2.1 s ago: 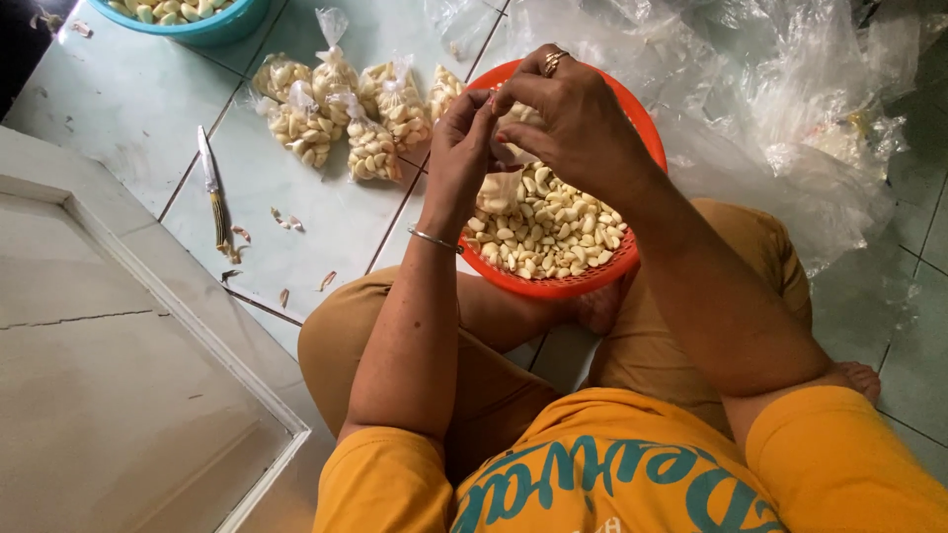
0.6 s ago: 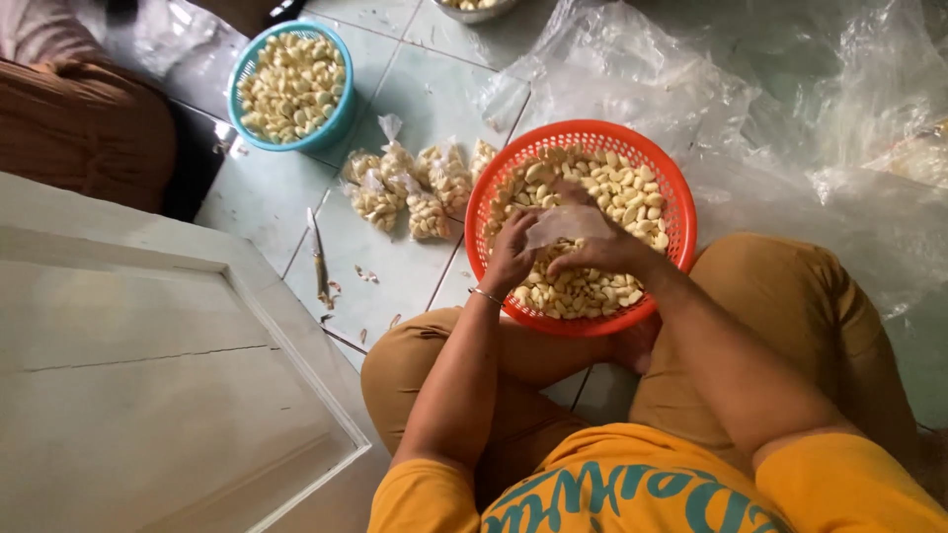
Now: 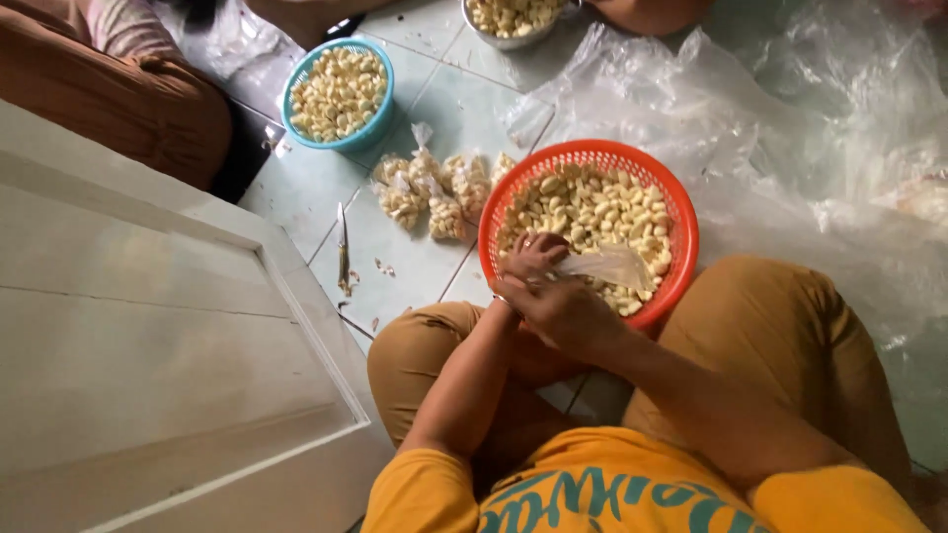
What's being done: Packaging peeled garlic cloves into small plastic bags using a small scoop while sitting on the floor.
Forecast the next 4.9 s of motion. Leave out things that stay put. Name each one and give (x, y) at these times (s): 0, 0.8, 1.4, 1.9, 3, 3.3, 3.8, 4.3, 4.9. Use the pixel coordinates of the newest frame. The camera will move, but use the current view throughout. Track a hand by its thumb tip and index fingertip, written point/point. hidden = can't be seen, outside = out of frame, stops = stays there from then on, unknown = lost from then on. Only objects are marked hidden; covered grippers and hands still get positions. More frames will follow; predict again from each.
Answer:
small clear plastic bag of garlic: (600, 266) (534, 268) (543, 289) (555, 271) (550, 277) (552, 281) (548, 279) (525, 255) (483, 148)
left hand: (566, 270)/(574, 246) (521, 257)/(533, 258) (541, 282)/(537, 280) (556, 285)/(563, 279) (551, 282)/(545, 259) (532, 264)/(525, 250) (542, 263)/(531, 259) (482, 213)/(485, 220) (483, 167)/(478, 147)
right hand: (525, 327)/(501, 284) (558, 323)/(565, 328) (561, 292)/(555, 277) (571, 264)/(582, 261) (556, 274)/(557, 276) (546, 265)/(543, 280) (550, 262)/(535, 225) (557, 229)/(560, 220) (603, 194)/(604, 190)

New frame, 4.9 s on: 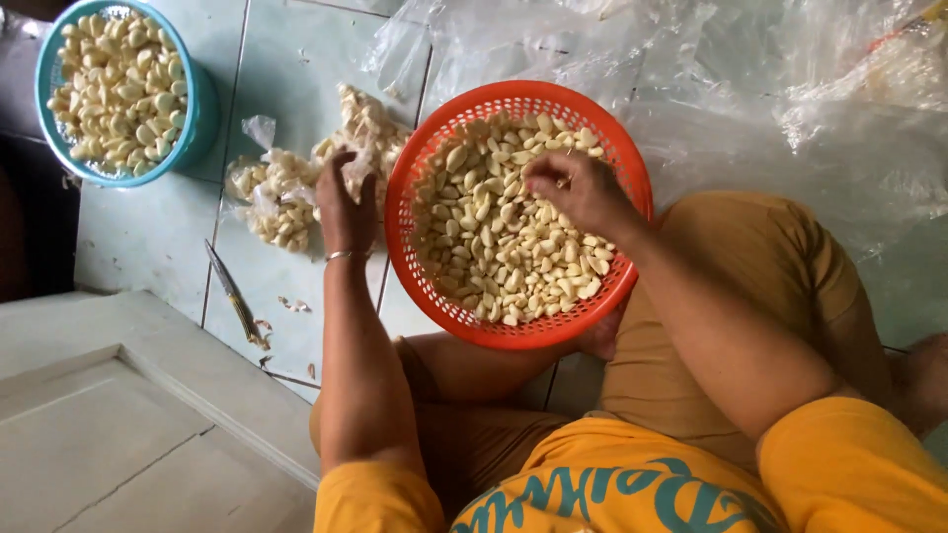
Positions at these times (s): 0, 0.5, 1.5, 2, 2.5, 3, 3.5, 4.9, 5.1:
small clear plastic bag of garlic: (363, 130) (360, 168) stops
small clear plastic bag of garlic: hidden hidden (349, 25) (250, 210) (252, 283) (271, 250) (204, 180) (237, 108) (242, 121)
left hand: (371, 178)/(354, 156) (421, 239)/(422, 225) (383, 220)/(386, 206) (276, 242)/(260, 239) (243, 298)/(224, 282) (299, 251)/(236, 237) (256, 248)/(213, 235) (290, 233)/(237, 206) (281, 237)/(273, 227)
right hand: (531, 187)/(530, 179) (573, 61)/(569, 55) outside (322, 179)/(297, 103) (240, 299)/(174, 242) (226, 241)/(229, 238) (133, 40)/(120, 42) outside outside

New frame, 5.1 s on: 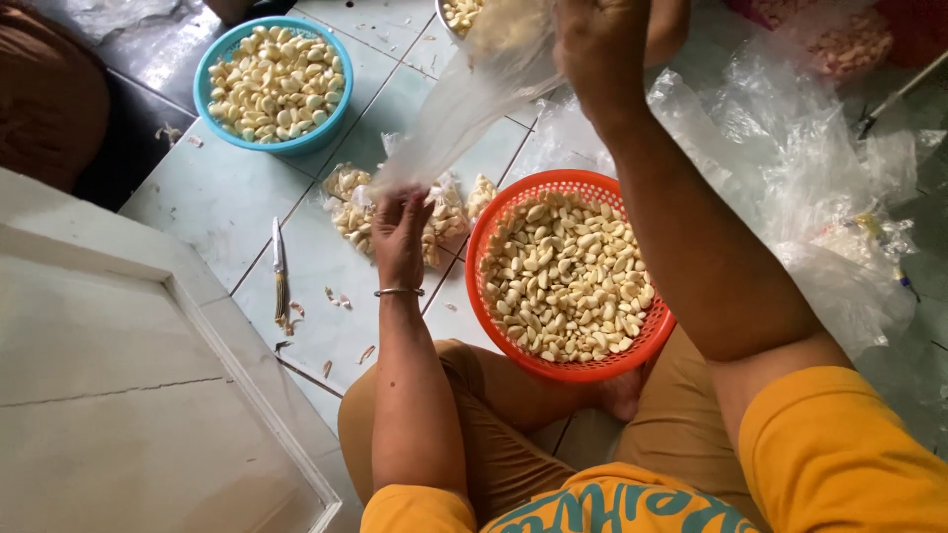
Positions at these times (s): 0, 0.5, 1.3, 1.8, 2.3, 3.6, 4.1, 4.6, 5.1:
small clear plastic bag of garlic: (462, 101) (470, 101) (468, 82) (502, 125) (434, 184) (541, 246) (553, 240) (536, 246) (534, 242)
left hand: (416, 201)/(413, 191) (404, 190)/(411, 178) (406, 198)/(395, 149) (413, 191)/(380, 176) (388, 203)/(386, 222) (576, 285)/(563, 266) (549, 248)/(541, 227) (506, 243)/(516, 223) (515, 218)/(514, 205)
right hand: outside/(576, 28) outside/(558, 11) (633, 37)/(630, 41) (619, 25)/(619, 26) (521, 285)/(544, 248) (585, 249)/(593, 207) (544, 255)/(554, 227) (545, 256)/(550, 209) (557, 317)/(536, 287)

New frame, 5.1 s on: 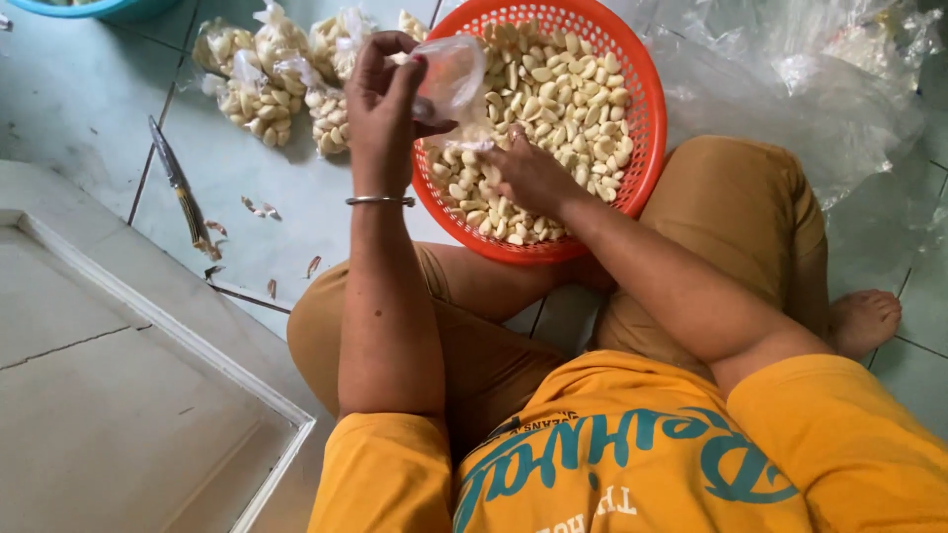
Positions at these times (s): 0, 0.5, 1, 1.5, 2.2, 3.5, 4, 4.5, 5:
small clear plastic bag of garlic: (452, 92) (486, 115) (451, 95) (462, 94) (480, 117) (374, 71) (429, 82) (483, 109) (464, 109)
left hand: (420, 61)/(414, 41) (475, 70)/(474, 63) (424, 52)/(426, 44) (433, 58)/(434, 51) (458, 75)/(459, 70) (322, 38)/(333, 21) (384, 51)/(388, 38) (462, 85)/(463, 80) (461, 76)/(461, 76)
right hand: (503, 184)/(474, 153) (516, 103)/(498, 78) (541, 122)/(526, 123) (507, 220)/(473, 184) (554, 151)/(523, 124) (438, 132)/(444, 83) (482, 208)/(482, 184) (544, 128)/(530, 103) (477, 118)/(452, 72)

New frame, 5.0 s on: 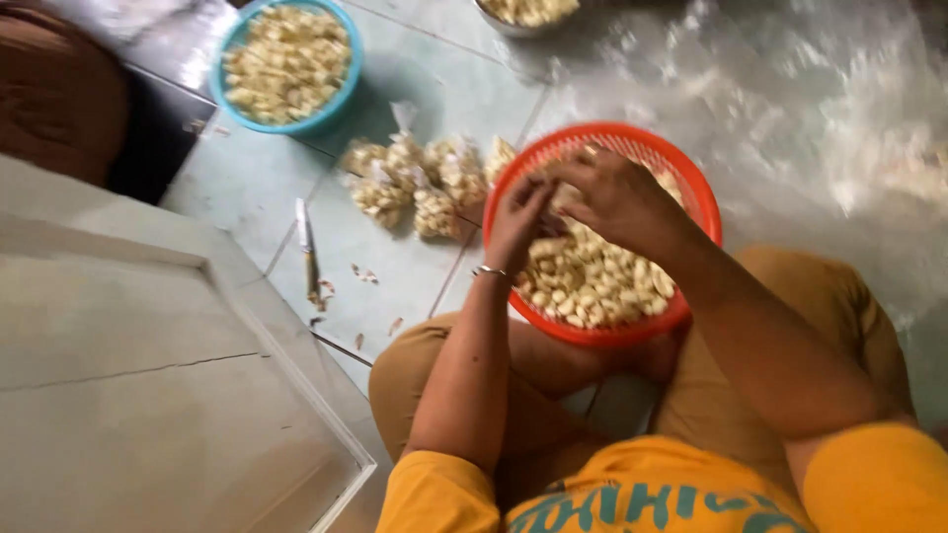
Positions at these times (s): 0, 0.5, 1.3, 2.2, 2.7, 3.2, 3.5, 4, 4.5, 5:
small clear plastic bag of garlic: (551, 207) (540, 192) (561, 221) (561, 205) (558, 216) (558, 219) (550, 218) (547, 225) (543, 211) (545, 213)
left hand: (552, 183)/(551, 183) (516, 169)/(519, 164) (554, 189)/(555, 188) (545, 185)/(548, 180) (546, 183)/(543, 182) (548, 179)/(548, 186) (544, 180)/(547, 179) (542, 177)/(545, 177) (530, 170)/(535, 162) (535, 174)/(537, 172)
right hand: (564, 215)/(548, 180) (581, 294)/(580, 240) (602, 225)/(594, 206) (594, 172)/(607, 177) (594, 183)/(606, 195) (604, 320)/(591, 282) (607, 306)/(597, 294) (560, 210)/(543, 190) (584, 311)/(546, 283) (599, 296)/(581, 288)

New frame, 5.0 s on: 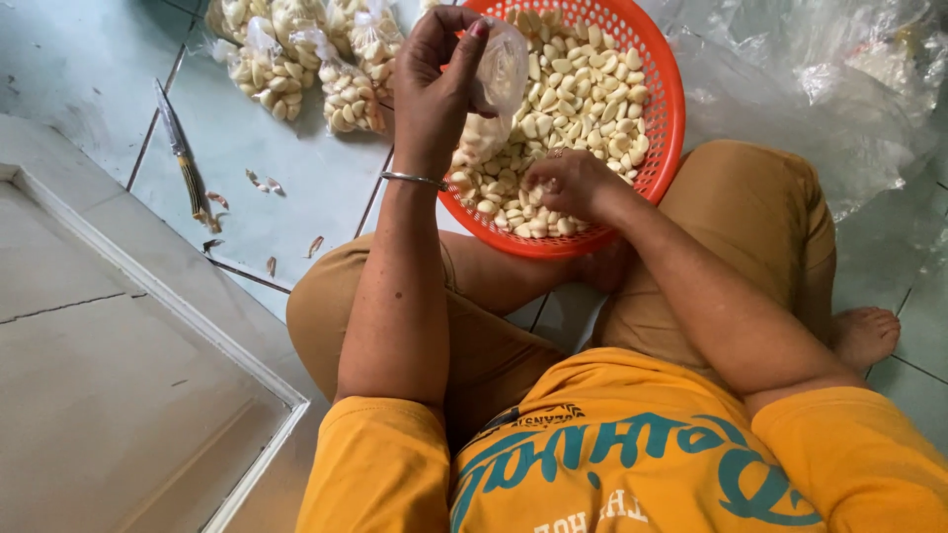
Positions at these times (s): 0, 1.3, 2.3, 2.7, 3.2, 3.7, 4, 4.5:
small clear plastic bag of garlic: (493, 92) (494, 98) (578, 138) (528, 181) (479, 143) (536, 141) (562, 157) (568, 190)
left hand: (480, 31)/(483, 30) (482, 35)/(483, 31) (554, 163)/(538, 144) (549, 190)/(521, 163) (465, 150)/(452, 165) (536, 161)/(532, 160) (548, 165)/(555, 166) (558, 181)/(565, 166)
right hand: (551, 200)/(531, 190) (506, 142)/(522, 103) (513, 254)/(475, 226) (556, 191)/(559, 192) (542, 222)/(527, 236) (544, 152)/(538, 145) (555, 143)/(564, 137) (559, 157)/(559, 147)

